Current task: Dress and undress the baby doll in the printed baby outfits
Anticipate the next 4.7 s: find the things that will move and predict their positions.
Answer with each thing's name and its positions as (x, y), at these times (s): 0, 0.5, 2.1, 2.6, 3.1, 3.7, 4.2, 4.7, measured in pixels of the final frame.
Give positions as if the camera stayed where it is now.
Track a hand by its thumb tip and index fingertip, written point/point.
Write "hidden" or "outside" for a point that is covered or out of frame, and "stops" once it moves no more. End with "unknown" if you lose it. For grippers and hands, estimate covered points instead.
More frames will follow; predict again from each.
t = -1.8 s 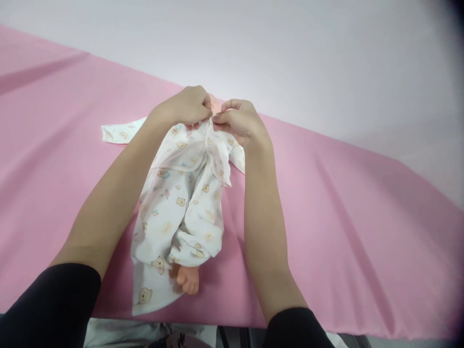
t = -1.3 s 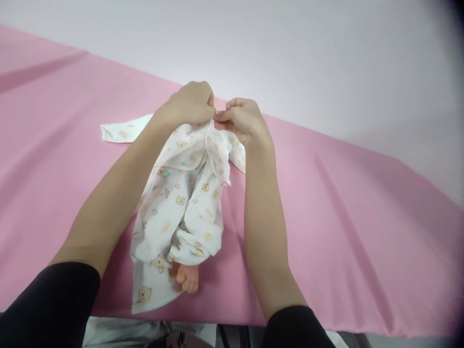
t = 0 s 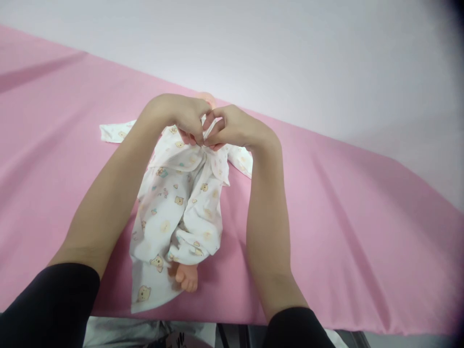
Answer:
white printed baby shirt: (193, 153) (194, 152) (197, 150) (232, 157) stops
white printed baby pants: (176, 218) (176, 218) (176, 218) (176, 218) (175, 210) (175, 219) (175, 226) (183, 257)
left hand: (207, 149)/(214, 134) (207, 150)/(214, 131) (209, 145)/(221, 122) (167, 114)/(171, 101) (198, 153)/(193, 138) (192, 155)/(168, 156) (178, 165)/(167, 171) (187, 214)/(180, 188)
right hand: (204, 148)/(206, 131) (208, 147)/(210, 129) (209, 132)/(217, 131) (259, 135)/(260, 127) (200, 142)/(205, 145) (209, 161)/(219, 169) (217, 169)/(219, 177) (234, 198)/(222, 191)

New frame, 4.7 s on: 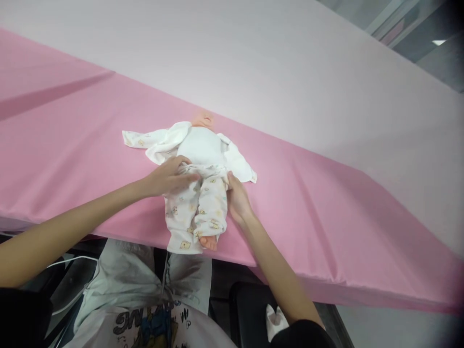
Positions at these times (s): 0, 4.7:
white printed baby pants: (196, 205) (243, 325)
left hand: (200, 178)/(192, 169) outside/(228, 325)
right hand: (228, 175)/(220, 175) (224, 320)/(250, 285)

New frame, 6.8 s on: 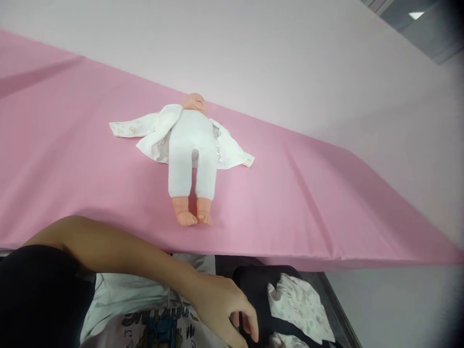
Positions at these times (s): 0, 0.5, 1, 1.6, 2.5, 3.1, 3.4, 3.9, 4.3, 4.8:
white printed baby shirt: (163, 133) (163, 133) (163, 133) (159, 145) (162, 145) (163, 143) (161, 139) (160, 138) (160, 138) (235, 151)
left hand: outside/(247, 343) outside (210, 135)/(212, 130) (168, 118)/(170, 123) (156, 117)/(152, 108) (144, 130)/(149, 119) (147, 126)/(147, 116) unknown

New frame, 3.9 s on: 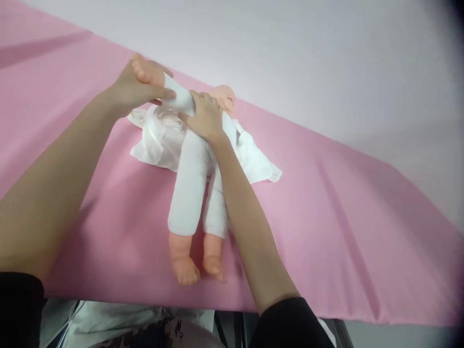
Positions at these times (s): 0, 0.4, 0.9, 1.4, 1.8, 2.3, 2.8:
white printed baby shirt: (165, 140) (165, 140) (260, 162) (261, 167) (245, 165) stops
right hand: (181, 113)/(189, 95) (232, 123)/(229, 120) (241, 138)/(238, 138) (242, 144)/(244, 137) (256, 149)/(250, 139) (259, 158)/(254, 143) (260, 158)/(255, 144)

